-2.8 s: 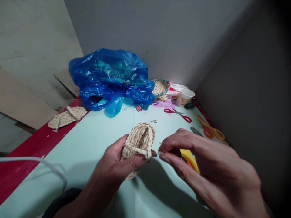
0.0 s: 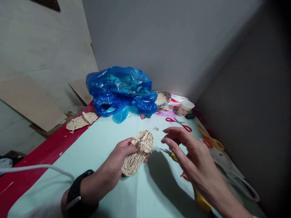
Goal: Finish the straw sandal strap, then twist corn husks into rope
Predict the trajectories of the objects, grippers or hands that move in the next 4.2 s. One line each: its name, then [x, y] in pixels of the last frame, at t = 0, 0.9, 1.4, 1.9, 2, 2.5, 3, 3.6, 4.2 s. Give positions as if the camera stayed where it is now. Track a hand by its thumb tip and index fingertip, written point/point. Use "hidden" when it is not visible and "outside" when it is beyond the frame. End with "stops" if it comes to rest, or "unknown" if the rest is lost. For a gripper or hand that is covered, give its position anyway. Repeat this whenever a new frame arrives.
woven straw sandal: [138, 153] [29, 157] [50, 146] [47, 148] stops
left hand: [143, 146]/[148, 141] [31, 150]/[35, 148] [45, 143]/[48, 137] outside outside [16, 195]/[31, 186] unknown

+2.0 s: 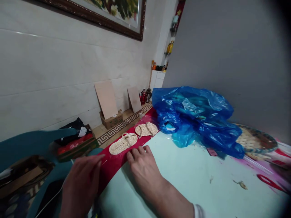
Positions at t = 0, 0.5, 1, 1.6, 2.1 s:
left hand: [100, 163]/[104, 155] [105, 171]/[111, 168] unknown
right hand: [133, 160]/[131, 160] [120, 177]/[121, 176] outside outside outside

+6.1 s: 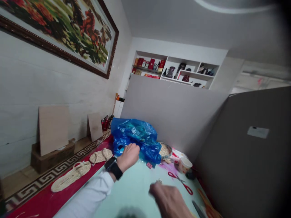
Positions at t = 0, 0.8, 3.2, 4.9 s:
left hand: [142, 155]/[142, 153] [138, 136]/[135, 133] [146, 144]/[144, 143] [139, 138]/[138, 135]

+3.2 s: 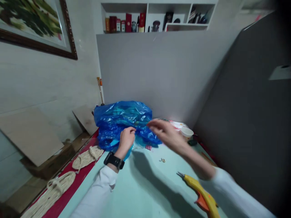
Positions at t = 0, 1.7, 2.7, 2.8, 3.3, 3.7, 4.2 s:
blue plastic bag: [125, 125] [131, 122] [121, 125] [121, 125] [127, 129] stops
wide dried corn husk: hidden hidden [169, 137] [174, 139] [187, 165] [173, 176] [157, 195]
left hand: [139, 128]/[138, 126] [130, 122]/[129, 119] [130, 127]/[128, 122] [130, 125]/[128, 119] [171, 166]/[186, 155] [178, 180]/[177, 182] [156, 169]/[156, 175]
right hand: [144, 134]/[143, 130] [133, 126]/[133, 127] [188, 136]/[188, 145] [194, 139]/[193, 148] [214, 156]/[197, 150] [182, 159]/[181, 154] [172, 173]/[173, 175]

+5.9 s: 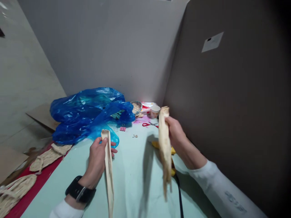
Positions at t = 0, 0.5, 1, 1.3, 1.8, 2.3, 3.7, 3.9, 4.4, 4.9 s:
wide dried corn husk: [165, 148] [157, 161] [145, 171] [134, 173] [137, 177] [126, 178] [130, 173] [132, 174] [132, 170] [130, 167]
narrow corn husk strip: [109, 173] [111, 170] [120, 140] stops
left hand: [109, 137]/[109, 141] [117, 141]/[110, 136] [133, 144]/[129, 141] [129, 144]/[125, 142] [130, 143]/[130, 142] [135, 145]/[137, 148] [135, 149]/[133, 143] [139, 155]/[136, 145] stops
right hand: [163, 119]/[162, 121] [145, 127]/[146, 129] [132, 143]/[134, 144] [133, 145]/[135, 148] [132, 145]/[138, 152] [134, 142]/[137, 148] [136, 139]/[136, 142] [138, 139]/[136, 139] [184, 132]/[179, 134] [193, 160]/[189, 156]

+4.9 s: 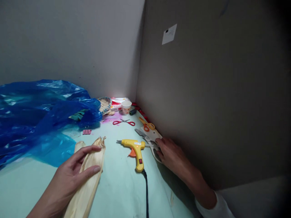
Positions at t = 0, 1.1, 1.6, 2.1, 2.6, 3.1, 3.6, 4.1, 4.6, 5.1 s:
wide dried corn husk: [88, 182] [83, 191] [62, 184] [68, 186] [64, 188] [64, 189] [59, 194] [68, 197] [66, 207] [25, 204]
large white-handled scissors: [151, 144] [159, 139] [128, 146] [120, 157] [122, 156] [121, 156] [122, 156] [123, 159] [128, 154] [138, 146]
left hand: [101, 163]/[99, 151] [101, 165]/[98, 152] [81, 160]/[77, 150] [89, 162]/[85, 156] [88, 163]/[86, 154] [89, 162]/[88, 153] [88, 165]/[86, 154] [95, 171]/[93, 160] [95, 178]/[98, 167] [50, 148]/[41, 138]
right hand: [160, 151]/[157, 148] [158, 152]/[156, 135] [124, 164]/[122, 141] [120, 166]/[118, 147] [122, 163]/[118, 151] [120, 164]/[118, 150] [124, 161]/[119, 153] [120, 172]/[119, 157] [130, 158]/[123, 155] [146, 151]/[137, 138]

